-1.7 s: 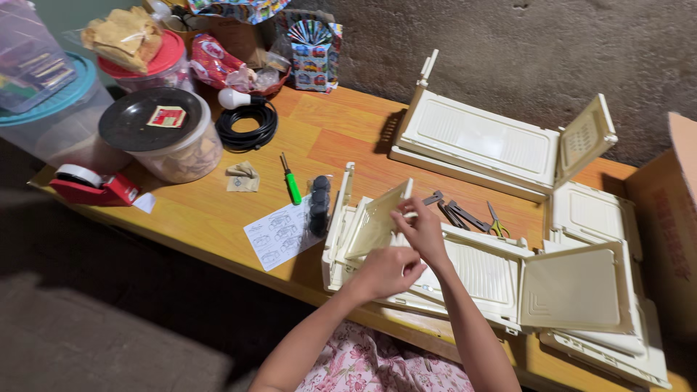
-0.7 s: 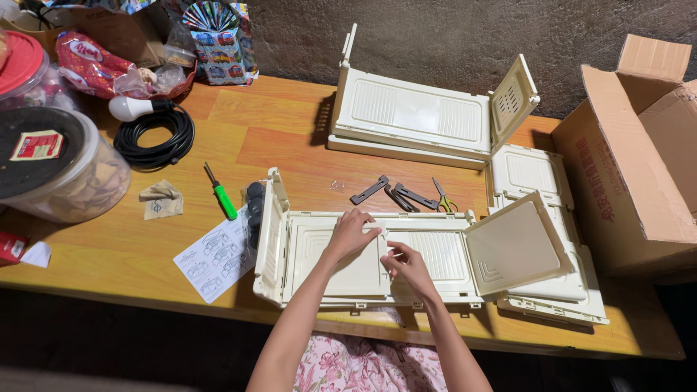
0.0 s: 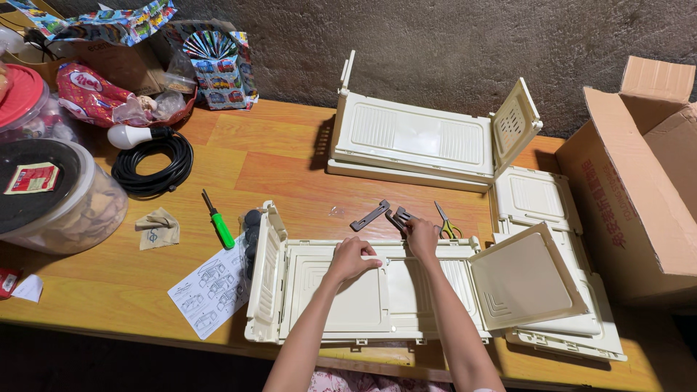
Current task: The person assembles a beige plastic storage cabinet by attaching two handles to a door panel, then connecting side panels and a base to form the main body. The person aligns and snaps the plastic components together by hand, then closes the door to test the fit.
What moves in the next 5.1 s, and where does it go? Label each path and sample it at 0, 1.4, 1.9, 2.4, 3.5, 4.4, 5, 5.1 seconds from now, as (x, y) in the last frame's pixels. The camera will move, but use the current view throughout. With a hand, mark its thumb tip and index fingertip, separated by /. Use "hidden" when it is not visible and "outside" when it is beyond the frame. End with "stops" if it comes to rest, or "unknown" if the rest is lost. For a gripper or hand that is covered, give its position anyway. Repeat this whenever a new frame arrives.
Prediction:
dark brown plastic handle: (396, 222) (410, 291) (394, 296) (392, 296) stops
left hand: (381, 266)/(371, 258) (383, 264)/(374, 259) (388, 267)/(380, 258) (387, 267)/(381, 259) (387, 265)/(381, 258) (391, 277)/(382, 263) stops
right hand: (405, 227)/(407, 224) (417, 284)/(407, 276) (397, 287)/(393, 284) (391, 288)/(391, 286) (391, 286)/(389, 287) (392, 281)/(392, 275) (386, 280)/(384, 274) (386, 280)/(384, 275)

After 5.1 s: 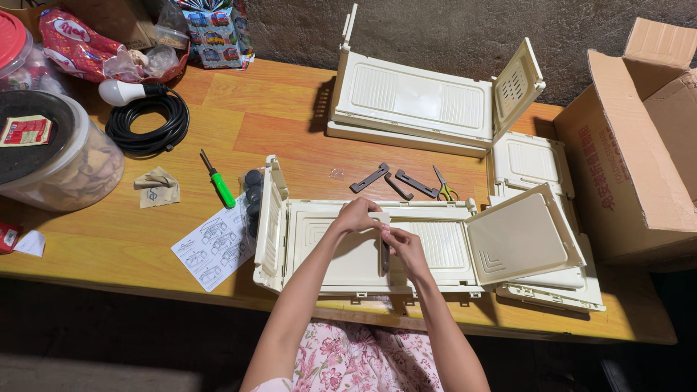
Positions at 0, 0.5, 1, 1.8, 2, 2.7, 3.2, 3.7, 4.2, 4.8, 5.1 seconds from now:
left hand: (386, 231)/(379, 216) (384, 219)/(379, 210) (394, 288)/(378, 253) (385, 280)/(378, 254) (393, 285)/(374, 274) (391, 285)/(372, 278) (394, 286)/(373, 278) (393, 274)/(374, 272) (391, 249)/(382, 243) (388, 243)/(378, 240) (431, 232)/(424, 231)
right hand: (384, 235)/(382, 231) (387, 255)/(390, 256) (397, 259)/(393, 247) (387, 255)/(387, 256) (387, 255)/(387, 258) (384, 257)/(387, 259) (386, 257)/(386, 258) (392, 258)/(388, 257) (410, 258)/(415, 250) (403, 265)/(409, 256) (480, 241)/(495, 230)

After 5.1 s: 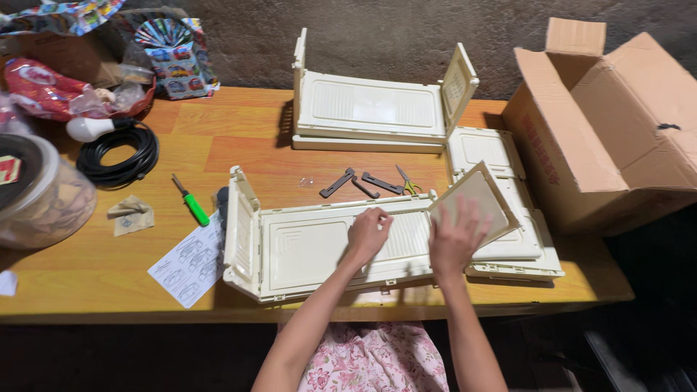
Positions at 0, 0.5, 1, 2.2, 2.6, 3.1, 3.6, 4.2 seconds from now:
dark brown plastic handle: (364, 188) (364, 188) (364, 188) (364, 188) (355, 181) (384, 205) (389, 232) (376, 234)
left hand: (391, 219)/(386, 220) (427, 203)/(425, 201) (363, 221)/(358, 214) (359, 223)/(356, 217) (357, 223)/(354, 216) (363, 221)/(360, 213) (364, 221)/(364, 212) (365, 220)/(366, 211)
right hand: (432, 220)/(442, 208) (470, 219)/(472, 206) (368, 260)/(367, 242) (371, 195)/(373, 193) (358, 186)/(360, 183) (386, 206)/(382, 195) (391, 226)/(381, 222) (380, 225)/(373, 226)

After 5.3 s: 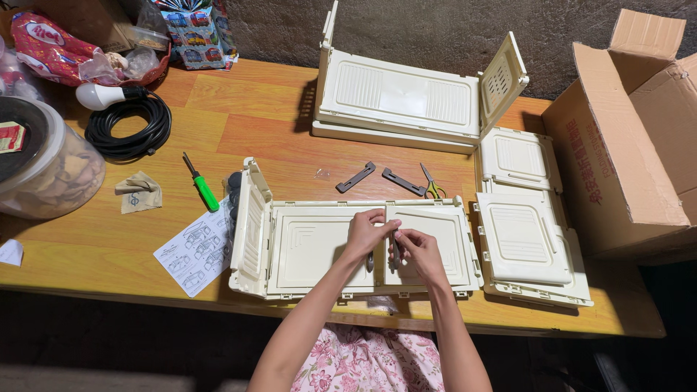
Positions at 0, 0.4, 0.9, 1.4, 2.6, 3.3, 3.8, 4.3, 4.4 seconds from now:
left hand: (398, 223)/(390, 227) (397, 223)/(389, 226) (380, 217)/(387, 217) (386, 244)/(388, 241) (396, 252)/(392, 257) (394, 253)/(392, 256) (395, 253)/(386, 260) stops
right hand: (397, 234)/(391, 237) (395, 235)/(389, 239) (398, 232)/(390, 236) (399, 249)/(396, 246) (392, 249)/(392, 250) (395, 247)/(391, 254) (388, 242)/(391, 248) stops

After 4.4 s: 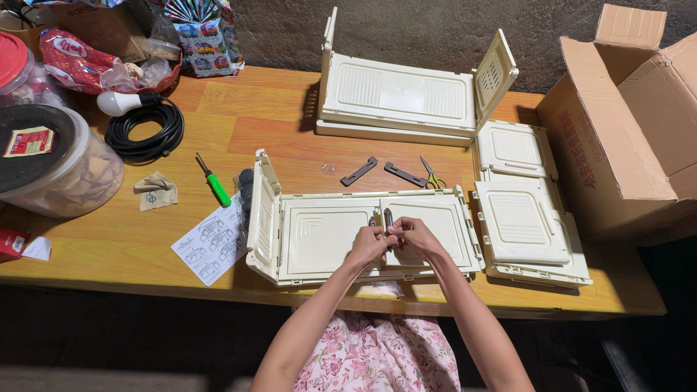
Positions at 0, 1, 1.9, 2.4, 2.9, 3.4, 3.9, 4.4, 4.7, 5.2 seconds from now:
left hand: (395, 238)/(388, 245) (393, 236)/(384, 246) (393, 240)/(379, 250) (393, 238)/(381, 249) (392, 235)/(392, 237) (389, 254)/(393, 232) (392, 253)/(388, 230) (395, 240)/(386, 233) stops
right hand: (389, 228)/(392, 234) (393, 244)/(390, 243) (395, 246)/(392, 247) (391, 248)/(395, 252) (403, 232)/(400, 240) (394, 234)/(395, 238) (399, 234)/(397, 237) (398, 235)/(398, 239) stops

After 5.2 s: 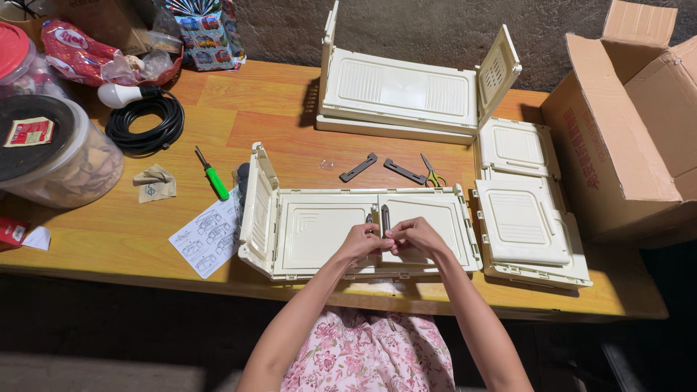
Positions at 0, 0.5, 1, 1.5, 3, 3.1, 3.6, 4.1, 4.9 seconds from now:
dark brown plastic handle: (369, 221) (367, 235) (368, 234) (367, 235) (367, 242) stops
dark brown plastic handle: (386, 225) (383, 228) (376, 234) (376, 235) (379, 239) stops
left hand: (389, 242)/(381, 230) (370, 233)/(365, 228) (368, 237)/(364, 229) (369, 236)/(364, 222) (368, 202)/(359, 189) (370, 204)/(363, 192) (372, 204)/(366, 194) (374, 205)/(367, 194) (364, 228)/(367, 198)
right hand: (388, 233)/(389, 240) (382, 231)/(388, 237) (374, 239)/(384, 237) (372, 238)/(377, 218) (380, 245)/(383, 238) (382, 242)/(386, 235) (401, 201)/(407, 194) (406, 199)/(411, 194) (398, 221)/(405, 199)

